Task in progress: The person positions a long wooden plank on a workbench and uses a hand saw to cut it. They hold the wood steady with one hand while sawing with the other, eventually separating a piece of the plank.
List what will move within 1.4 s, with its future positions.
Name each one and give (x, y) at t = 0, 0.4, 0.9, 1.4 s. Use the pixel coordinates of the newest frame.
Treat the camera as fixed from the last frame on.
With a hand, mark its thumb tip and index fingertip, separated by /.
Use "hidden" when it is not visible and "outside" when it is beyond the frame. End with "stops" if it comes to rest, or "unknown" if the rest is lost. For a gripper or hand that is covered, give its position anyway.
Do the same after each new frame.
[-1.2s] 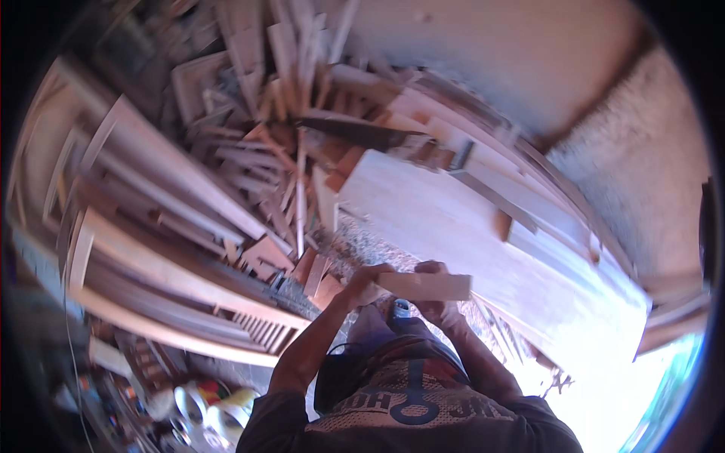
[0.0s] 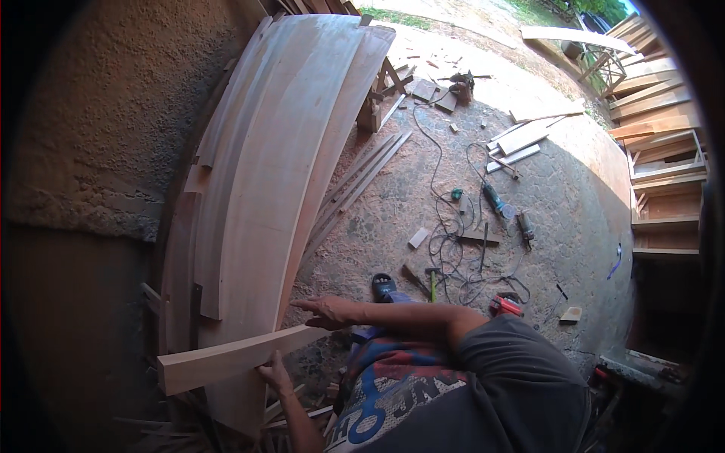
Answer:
long pale wooden plank: (247, 354) (274, 355) hidden hidden
left hand: (274, 351)/(255, 350) (325, 336)/(306, 329) (335, 154)/(305, 144) (355, 87)/(336, 66)
right hand: (309, 325)/(294, 301) (481, 251)/(485, 247) (482, 176)/(484, 174) (488, 172)/(489, 177)

